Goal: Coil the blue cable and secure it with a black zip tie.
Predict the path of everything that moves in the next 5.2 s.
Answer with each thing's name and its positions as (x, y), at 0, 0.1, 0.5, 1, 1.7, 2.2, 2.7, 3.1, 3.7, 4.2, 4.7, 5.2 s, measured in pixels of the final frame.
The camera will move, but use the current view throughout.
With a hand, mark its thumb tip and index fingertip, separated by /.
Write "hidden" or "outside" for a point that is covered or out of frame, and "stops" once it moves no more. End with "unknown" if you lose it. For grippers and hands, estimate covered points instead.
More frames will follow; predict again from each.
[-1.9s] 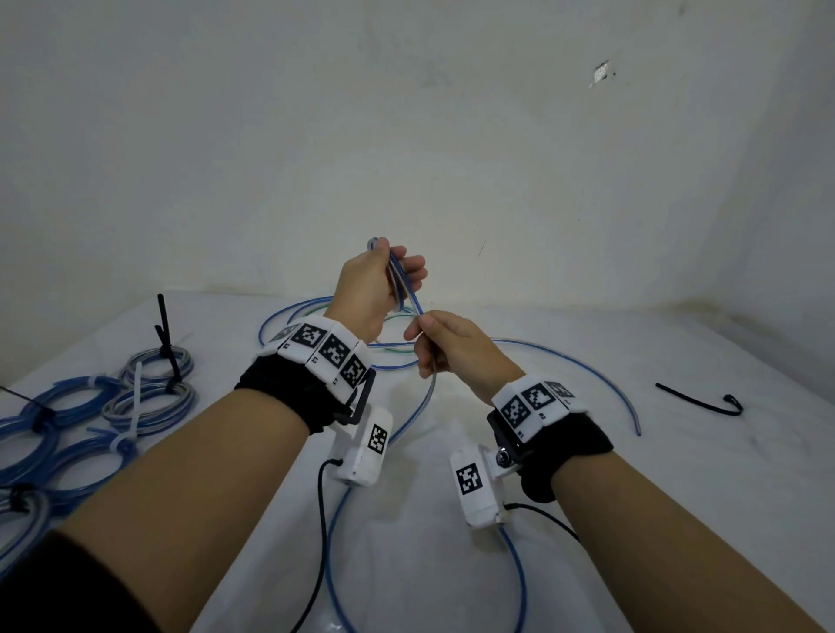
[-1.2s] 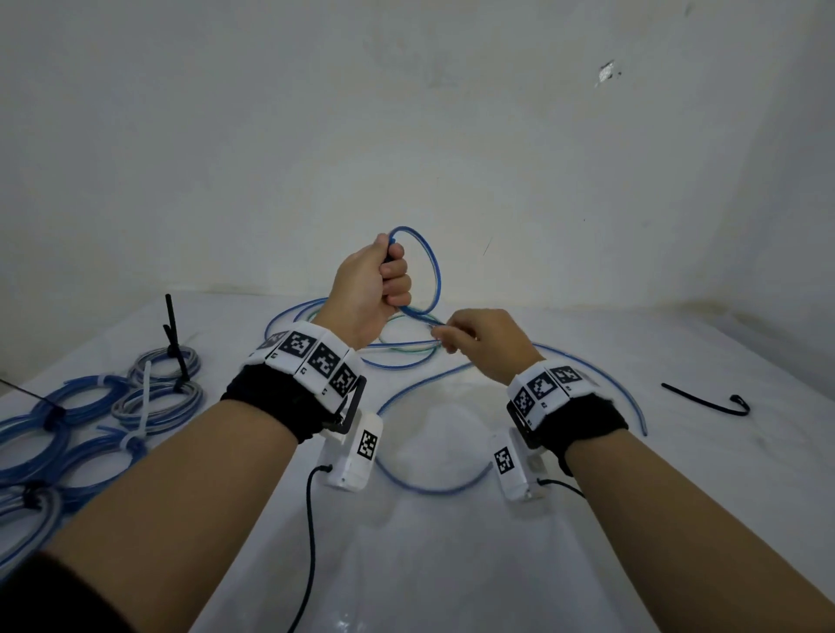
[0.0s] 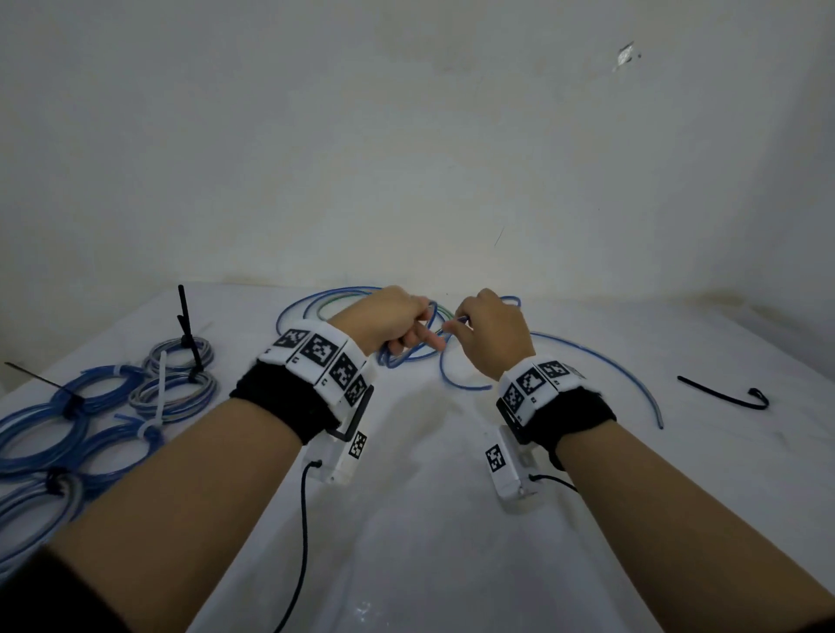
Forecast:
blue cable: (431, 342) (431, 343) (391, 342) (394, 332) (421, 289) (412, 281) (420, 283) (410, 271) (405, 352) (393, 313) (394, 292) (406, 282)
left hand: (422, 302)/(422, 318) (419, 307)/(417, 324) (372, 238)/(387, 261) (376, 243)/(393, 260) (409, 270)/(428, 279) (393, 235)/(413, 248) (393, 229)/(417, 247) (387, 218)/(407, 236) (426, 316)/(424, 338) (416, 284)/(424, 304) (379, 253)/(403, 268) (373, 244)/(397, 264)
right hand: (444, 318)/(458, 321) (447, 323)/(455, 324) (453, 373)/(457, 384) (469, 352)/(468, 364) (436, 300)/(431, 302) (425, 327)/(420, 344) (440, 361)/(449, 380) (448, 356)/(455, 368) (460, 334)/(484, 350) (447, 313)/(429, 305) (424, 325)/(411, 333) (413, 356)/(397, 363)

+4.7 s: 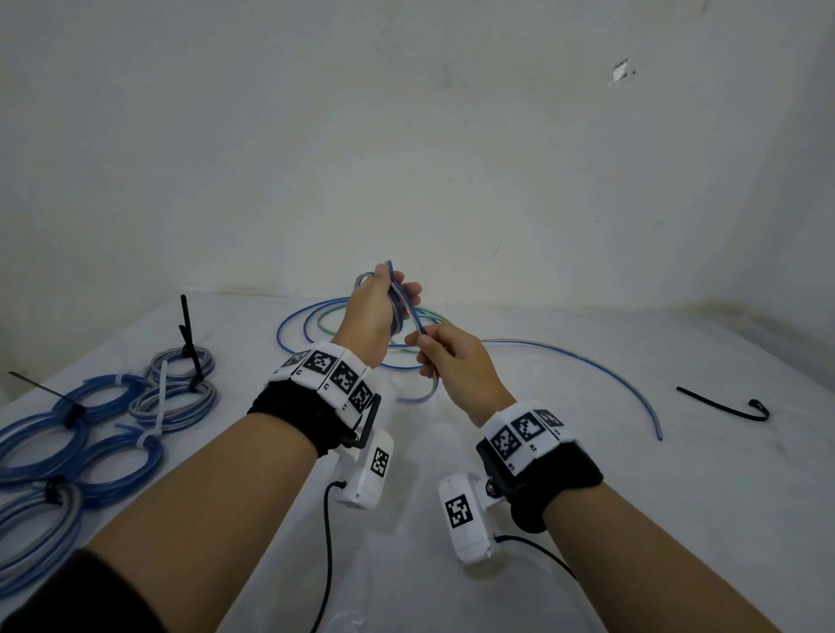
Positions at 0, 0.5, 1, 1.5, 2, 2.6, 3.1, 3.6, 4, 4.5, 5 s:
blue cable: (391, 303) (403, 293) (393, 289) (424, 307) (431, 331) (425, 338) (426, 350) (430, 351) (427, 318) (408, 289) (424, 348)
left hand: (377, 265)/(401, 279) (371, 256)/(395, 275) (366, 257)/(380, 267) (398, 266)/(409, 287) (419, 303)/(426, 315) (415, 309)/(420, 323) (427, 289)/(424, 315) (429, 294)/(429, 303) (396, 261)/(398, 268) (375, 252)/(381, 261) (432, 304)/(433, 311)
right hand: (422, 335)/(408, 343) (411, 366)/(395, 373) (439, 357)/(433, 381) (476, 309)/(500, 283) (465, 304)/(445, 296) (461, 302)/(445, 307) (458, 310)/(433, 310) (453, 305)/(448, 301) (472, 308)/(444, 319) (486, 360)/(481, 357) (465, 300)/(449, 293)

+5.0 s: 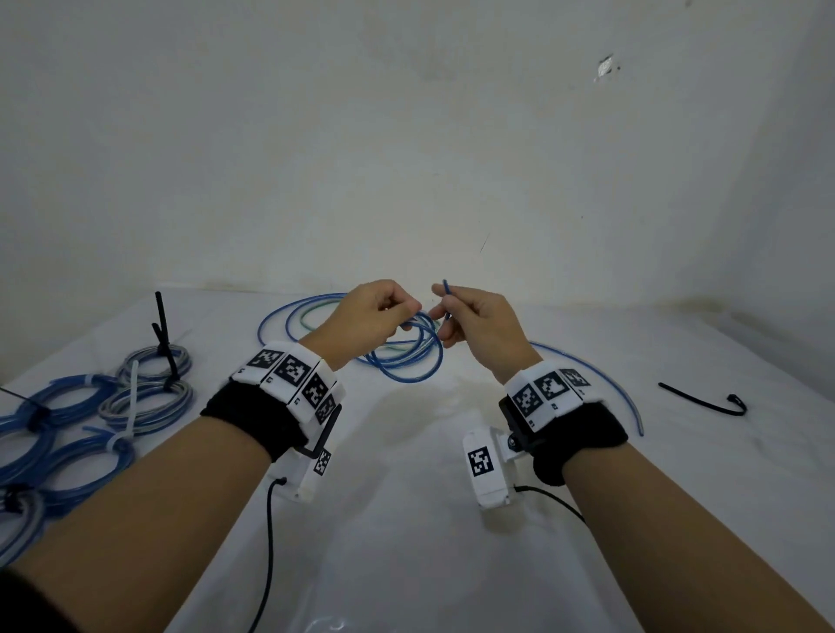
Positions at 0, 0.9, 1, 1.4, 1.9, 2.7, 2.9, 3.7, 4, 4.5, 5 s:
blue cable: (406, 346) (423, 345) (432, 342) (493, 339) (528, 345) (550, 350) (571, 348) (636, 337) (642, 328) (626, 323) (549, 311)
black zip tie: (706, 403) (706, 403) (706, 403) (706, 403) (706, 403) (706, 403) (706, 403) (706, 403) (705, 404) (683, 372) (625, 285)
left hand: (414, 301)/(415, 309) (401, 299)/(413, 300) (410, 297)/(425, 306) (472, 303)/(495, 299) (512, 310)/(526, 297) (544, 321)/(561, 341) (564, 315)/(579, 344) (623, 295)/(643, 317) (626, 289)/(646, 308) (610, 284)/(631, 303) (529, 268)/(551, 291)
right hand: (448, 297)/(432, 290) (434, 312)/(426, 306) (444, 310)/(437, 302) (514, 304)/(500, 297) (540, 301)/(532, 300) (571, 303)/(565, 325) (595, 309)/(582, 314) (692, 333)/(684, 351) (714, 412)/(714, 403) (693, 378)/(691, 378) (625, 293)/(626, 292)

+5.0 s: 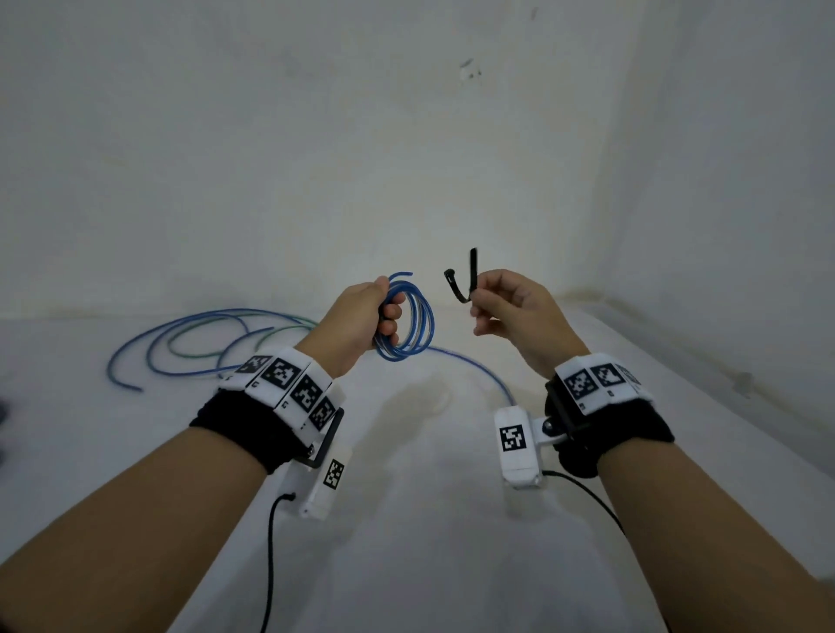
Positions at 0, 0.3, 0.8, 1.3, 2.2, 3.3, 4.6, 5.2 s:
blue cable: (404, 320) (333, 324) (289, 354) (288, 356) (295, 342) (280, 351) (283, 361) (304, 378)
black zip tie: (471, 290) (398, 286) (309, 289) (315, 292) (316, 291) (291, 301) (302, 317) (326, 321)
left hand: (382, 277)/(403, 300) (306, 281)/(328, 305) (278, 303)/(294, 334) (279, 307)/(294, 331) (281, 300)/(294, 312) (277, 304)/(287, 311) (288, 319)/(296, 318) (305, 326)/(317, 330)
right hand: (475, 297)/(473, 296) (396, 295)/(387, 304) (315, 299)/(307, 296) (322, 296)/(317, 299) (328, 289)/(311, 306) (306, 308)/(301, 293) (311, 308)/(304, 308) (349, 285)/(345, 288)

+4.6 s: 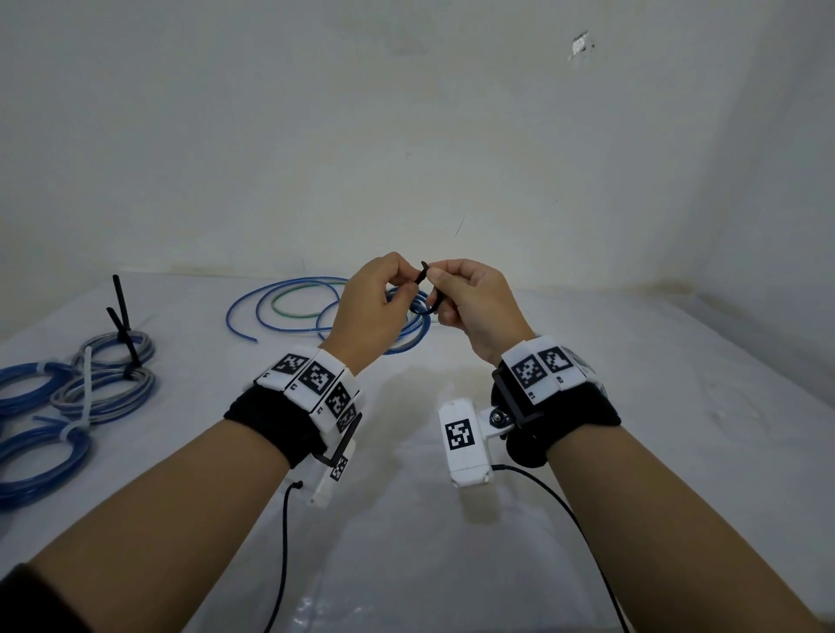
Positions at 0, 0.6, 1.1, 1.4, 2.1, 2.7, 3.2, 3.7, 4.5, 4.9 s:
blue cable: (402, 321) (422, 337) (422, 337) (418, 335) (426, 332) (426, 329) (424, 330) (423, 331) (423, 334) (417, 318)
black zip tie: (427, 281) (447, 285) (451, 283) (444, 275) (451, 264) (450, 263) (446, 264) (448, 266) (438, 274) (424, 277)
left hand: (409, 282)/(417, 282) (426, 290)/(437, 294) (424, 289)/(431, 290) (418, 288)/(425, 289) (416, 281)/(427, 288) (415, 291)/(419, 287) (423, 291)/(438, 276) (422, 288)/(439, 280) (422, 292)/(440, 283) (410, 275)/(420, 264)
right hand: (433, 273)/(426, 273) (464, 255)/(464, 257) (465, 249)/(455, 255) (438, 273)/(441, 282) (445, 266)/(448, 270) (446, 266)/(448, 271) (439, 263)/(446, 271) (443, 259)/(448, 268) (425, 293)/(428, 295) (435, 261)/(437, 279)

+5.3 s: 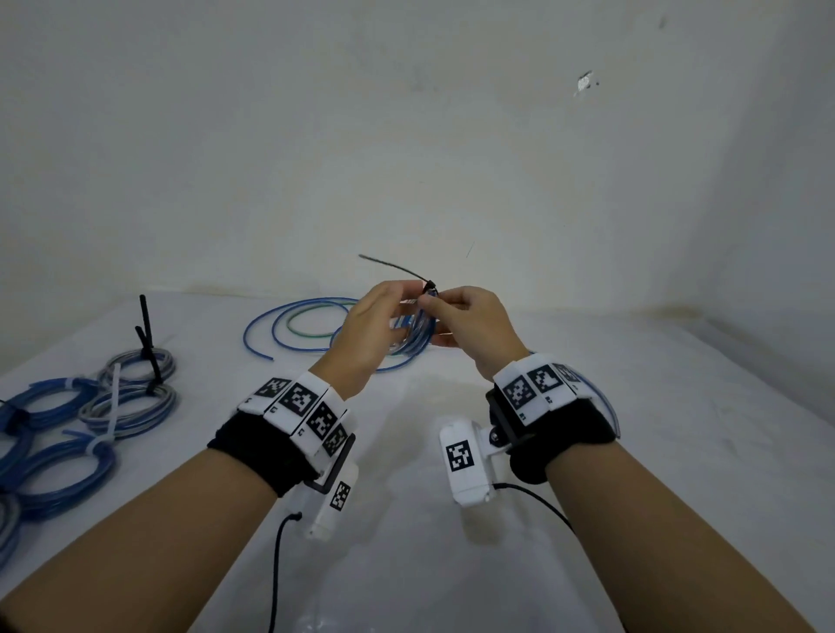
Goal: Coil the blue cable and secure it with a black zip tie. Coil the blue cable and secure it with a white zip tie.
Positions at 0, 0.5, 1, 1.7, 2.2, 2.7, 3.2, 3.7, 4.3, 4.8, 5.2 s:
blue cable: (411, 326) (318, 331) (164, 387) (172, 448) hidden hidden hidden hidden hidden hidden hidden
black zip tie: (412, 273) (344, 281) (186, 339) (180, 376) stops
blue cable: (446, 335) (446, 335) (446, 335) (446, 335) (446, 335) (367, 288) (398, 241) (524, 309) (453, 317) (384, 347) (325, 314)
left hand: (400, 288)/(425, 283) (285, 308)/(297, 320) (116, 377)/(121, 381) (200, 318)/(203, 329) (320, 319)/(320, 320) (342, 305)/(337, 316) (384, 249)/(386, 267) (408, 260)/(417, 286) (393, 267)/(411, 280) (346, 220)/(362, 194) (330, 253)/(351, 238)
right hand: (421, 296)/(426, 305) (340, 321)/(330, 324) (180, 397)/(187, 384) (254, 381)/(266, 388) (379, 340)/(366, 328) (370, 308)/(371, 314) (408, 266)/(402, 243) (433, 261)/(431, 239) (448, 256)/(446, 252) (365, 304)/(357, 273) (350, 322)/(338, 308)

